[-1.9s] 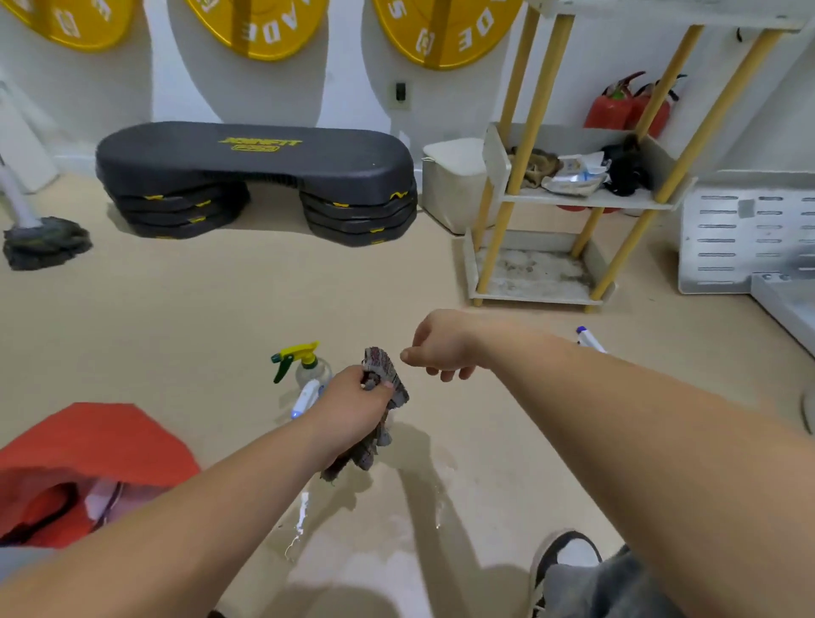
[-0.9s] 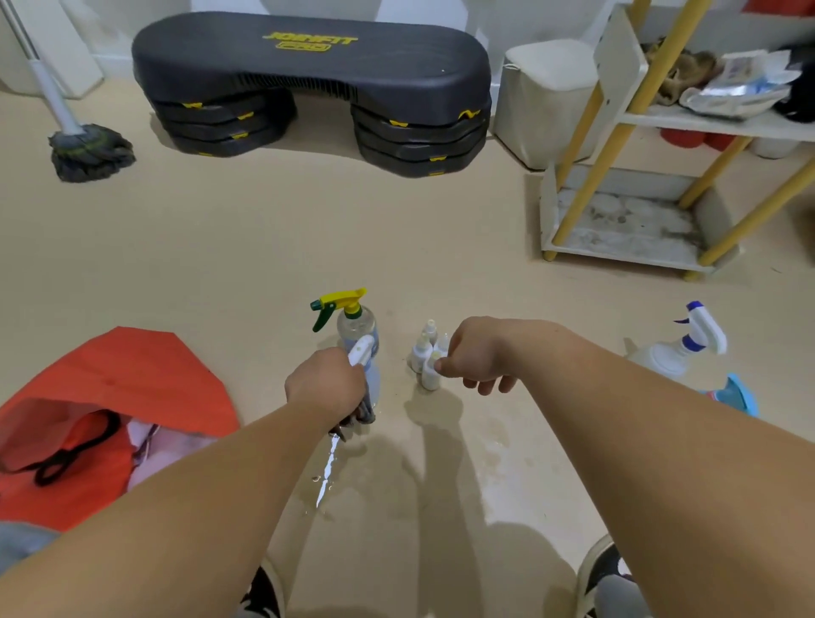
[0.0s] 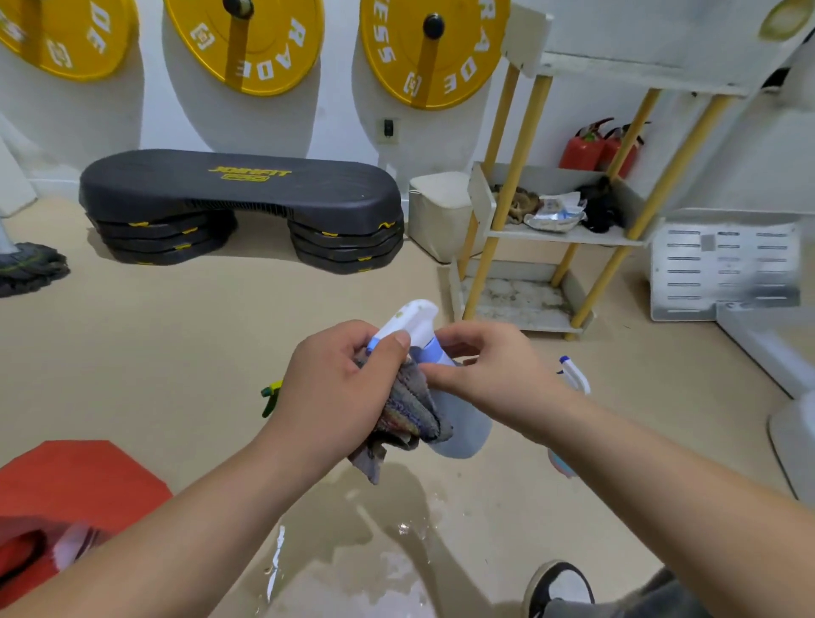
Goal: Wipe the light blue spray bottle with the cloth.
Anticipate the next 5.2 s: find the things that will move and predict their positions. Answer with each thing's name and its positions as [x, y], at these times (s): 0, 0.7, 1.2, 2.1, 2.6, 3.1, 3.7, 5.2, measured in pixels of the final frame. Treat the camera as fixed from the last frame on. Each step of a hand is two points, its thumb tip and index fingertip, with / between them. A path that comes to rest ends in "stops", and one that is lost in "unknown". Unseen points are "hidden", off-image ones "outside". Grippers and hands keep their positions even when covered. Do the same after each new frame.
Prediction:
gray patterned cloth: [402, 414] [356, 391] [418, 332] [360, 347] [388, 357] [375, 408] [364, 432] [390, 378]
light blue spray bottle: [439, 382] [428, 371] [428, 412] [418, 391] [448, 447] [456, 414] [439, 419] [422, 363]
left hand: [397, 333]/[391, 371] [377, 382]/[369, 361] [408, 347]/[420, 312] [347, 311]/[370, 341] [388, 325]/[399, 344] [367, 342]/[376, 362] [392, 324]/[405, 357] [385, 307]/[404, 326]
right hand: [416, 369]/[417, 354] [425, 350]/[421, 351] [416, 372]/[399, 367] [407, 388]/[422, 385] [387, 395]/[420, 394] [412, 374]/[444, 383] [406, 387]/[430, 389] [442, 349]/[432, 366]

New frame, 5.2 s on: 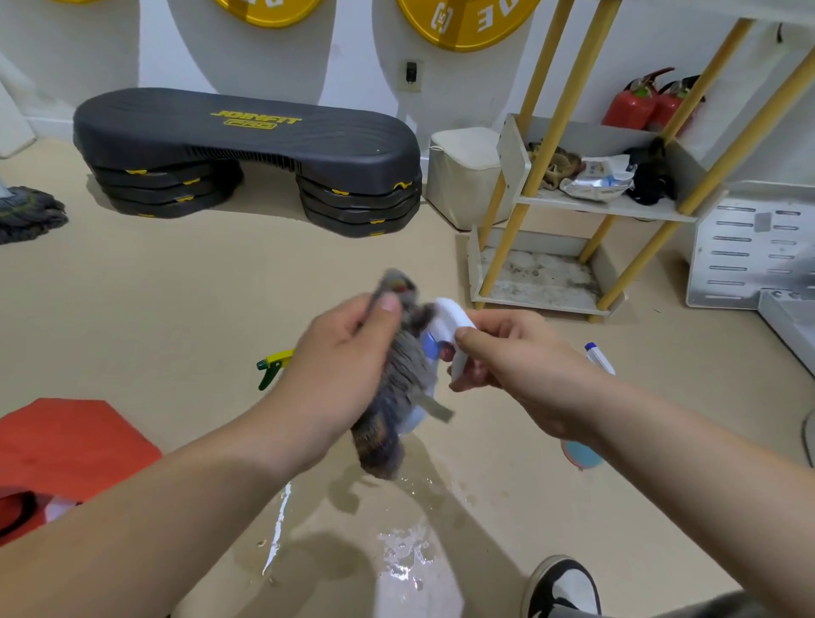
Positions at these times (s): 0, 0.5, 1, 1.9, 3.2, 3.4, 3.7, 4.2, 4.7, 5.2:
gray patterned cloth: [396, 376] [435, 302] [411, 312] [395, 365] [407, 388] [414, 301] [407, 393] [376, 328] [397, 311] [417, 324]
light blue spray bottle: [434, 350] [303, 401] [422, 377] [465, 374] [459, 363] [446, 401] [461, 353] [458, 343] [448, 380] [442, 384]
left hand: [393, 288]/[416, 312] [438, 360]/[447, 314] [413, 337]/[425, 356] [391, 305]/[392, 335] [406, 333]/[432, 340] [438, 313]/[435, 355] [395, 338]/[416, 348] [408, 336]/[418, 359] [436, 324]/[442, 334] [440, 333]/[444, 326]
right hand: [460, 339]/[446, 358] [447, 310]/[427, 334] [483, 312]/[454, 330] [490, 285]/[479, 308] [484, 276]/[474, 284] [446, 301]/[434, 306] [489, 271]/[483, 280] [493, 267]/[488, 274] [452, 294]/[438, 296] [437, 306]/[425, 305]

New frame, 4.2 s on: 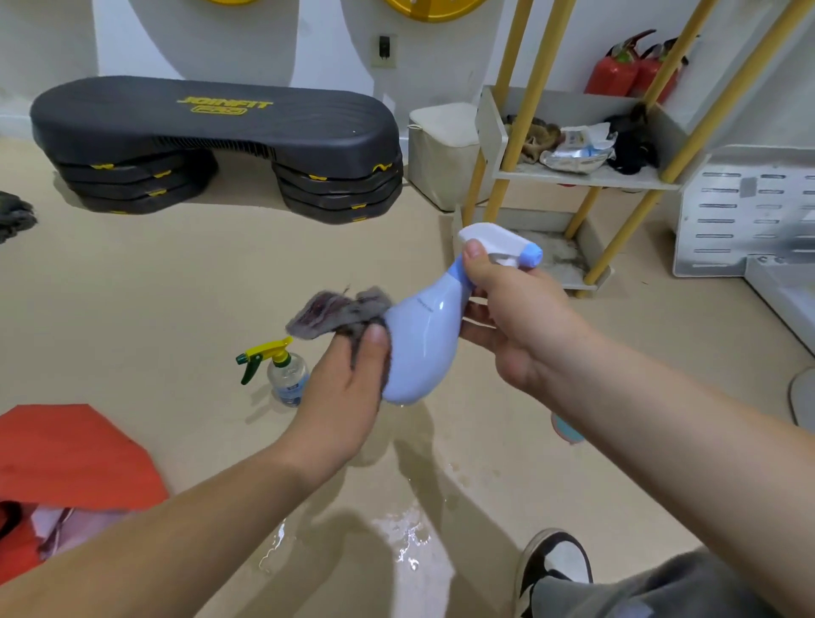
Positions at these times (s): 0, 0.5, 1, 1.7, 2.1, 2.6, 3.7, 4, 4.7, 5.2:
gray patterned cloth: [344, 315] [363, 296] [386, 308] [368, 293] [345, 292] [331, 321] [344, 353] [398, 317] [347, 353] [400, 319]
light blue spray bottle: [430, 325] [419, 364] [414, 369] [425, 370] [390, 369] [389, 385] [420, 354] [423, 360] [436, 299] [437, 337]
left hand: [377, 321]/[390, 344] [403, 306]/[413, 316] [409, 316]/[415, 309] [395, 306]/[377, 347] [413, 293]/[389, 345] [343, 228]/[350, 304] [347, 311]/[363, 299] [396, 286]/[402, 344] [445, 417]/[459, 359] [397, 336]/[425, 309]
right hand: [462, 244]/[458, 252] [418, 274]/[406, 278] [403, 288]/[392, 288] [418, 296]/[415, 296] [398, 362]/[383, 347] [379, 338]/[376, 340] [434, 284]/[434, 307] [421, 288]/[417, 306] [433, 283]/[423, 292] [450, 279]/[440, 278]

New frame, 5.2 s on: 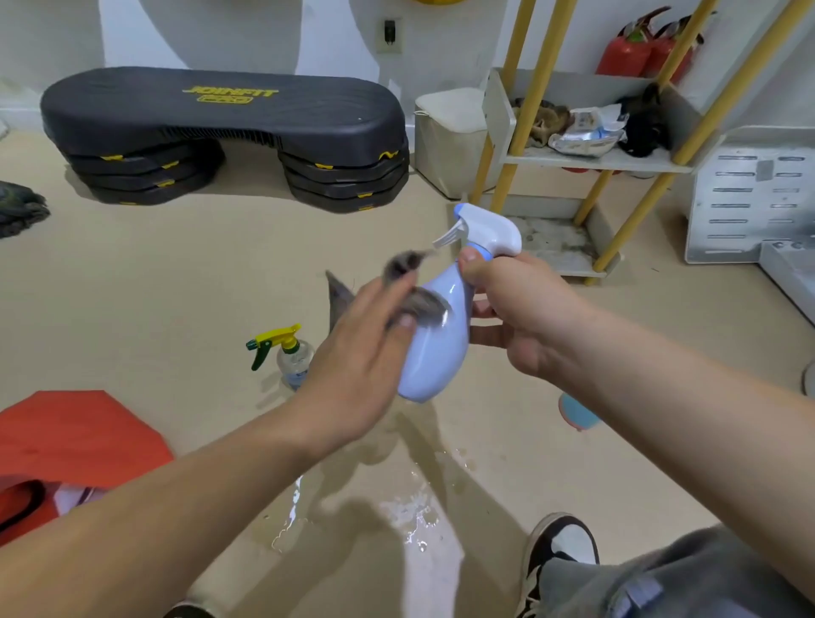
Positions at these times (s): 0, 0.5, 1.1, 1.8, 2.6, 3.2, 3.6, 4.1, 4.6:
gray patterned cloth: [407, 299] [400, 285] [382, 277] [419, 392] [415, 304] [435, 320] [381, 314] [371, 314] [405, 320]
light blue spray bottle: [444, 319] [439, 319] [410, 353] [442, 297] [436, 263] [442, 257] [389, 346] [389, 361] [426, 354]
left hand: [404, 317]/[432, 290] [402, 310]/[425, 284] [394, 283]/[421, 301] [388, 337]/[393, 342] [440, 328]/[451, 276] [447, 346]/[422, 282] [392, 286]/[410, 298] [391, 274]/[416, 307] [438, 326]/[431, 314]
right hand: [457, 260]/[447, 259] [451, 256]/[441, 258] [408, 284]/[393, 282] [471, 249]/[467, 242] [422, 288]/[410, 272] [418, 270]/[419, 259] [417, 269]/[415, 281] [425, 270]/[423, 277] [402, 280]/[440, 288]

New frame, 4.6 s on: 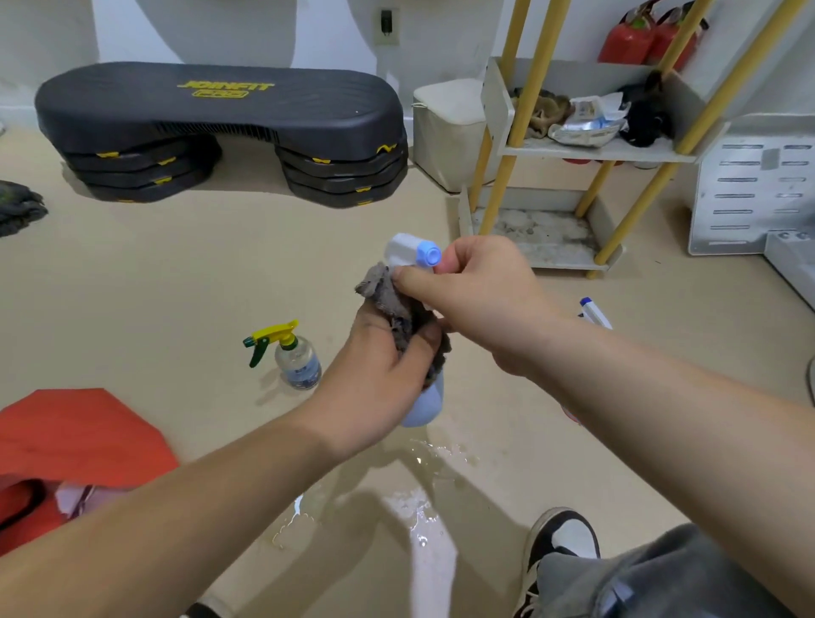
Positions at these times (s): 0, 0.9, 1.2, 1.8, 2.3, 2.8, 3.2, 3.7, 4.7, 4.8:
gray patterned cloth: [400, 316] [374, 288] [384, 352] [382, 288] [391, 304] [423, 394] [379, 369] [377, 370] [383, 434] [400, 415]
light blue spray bottle: [422, 350] [404, 324] [422, 286] [369, 359] [395, 379] [436, 315] [425, 303] [424, 301] [510, 345] [516, 349]
left hand: [434, 322]/[427, 310] [385, 277]/[391, 284] [365, 293]/[402, 306] [415, 295]/[420, 301] [427, 320]/[436, 332] [443, 355]/[456, 364] [381, 332]/[394, 342] [366, 298]/[395, 315] [422, 395]/[417, 404] [431, 403]/[428, 407]
right hand: [396, 276]/[434, 283] [424, 244]/[421, 256] [467, 227]/[458, 234] [412, 262]/[398, 272] [409, 274]/[416, 301] [415, 249]/[443, 280] [461, 225]/[468, 259] [472, 233]/[460, 248] [517, 301]/[528, 323] [528, 315]/[538, 331]

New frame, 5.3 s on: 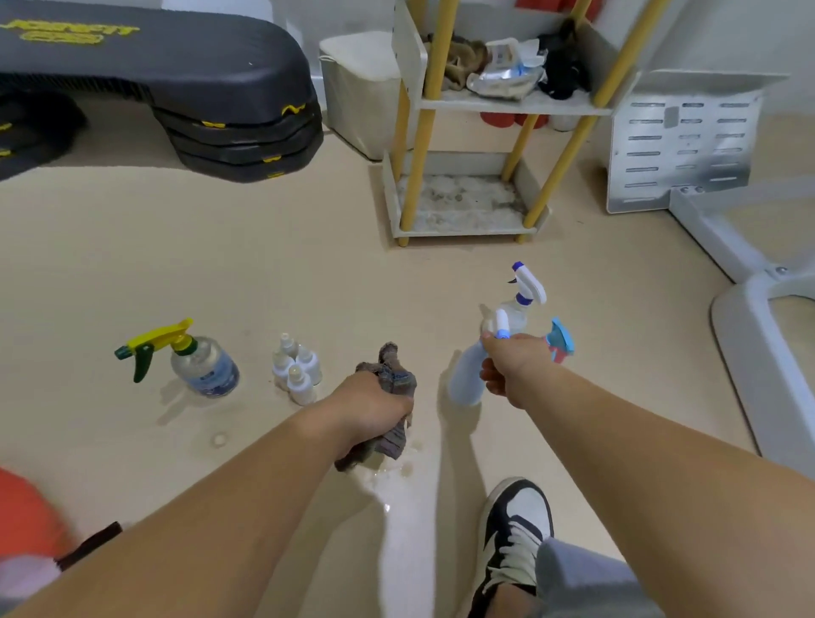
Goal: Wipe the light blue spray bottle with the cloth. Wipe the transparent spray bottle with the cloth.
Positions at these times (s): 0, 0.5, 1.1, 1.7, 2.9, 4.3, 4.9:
gray patterned cloth: [387, 408] [388, 403] [318, 428] [99, 448] [138, 423] [272, 243] [259, 259]
light blue spray bottle: [471, 367] [500, 356] [471, 383] stops
transparent spray bottle with yellow-green trigger: [197, 362] [197, 362] [197, 362] [199, 363] [256, 371] [348, 361] [334, 365]
left hand: [403, 403]/[402, 410] [399, 390]/[407, 403] [365, 404]/[348, 408] [160, 367]/[147, 394] [166, 304]/[131, 330] [263, 218]/[271, 242] [246, 270]/[255, 272]
right hand: [482, 331]/[488, 350] [502, 351]/[506, 368] [328, 375]/[334, 399] [229, 340]/[241, 358] [185, 330]/[243, 328] [303, 304]/[317, 330] [283, 338]/[278, 333]

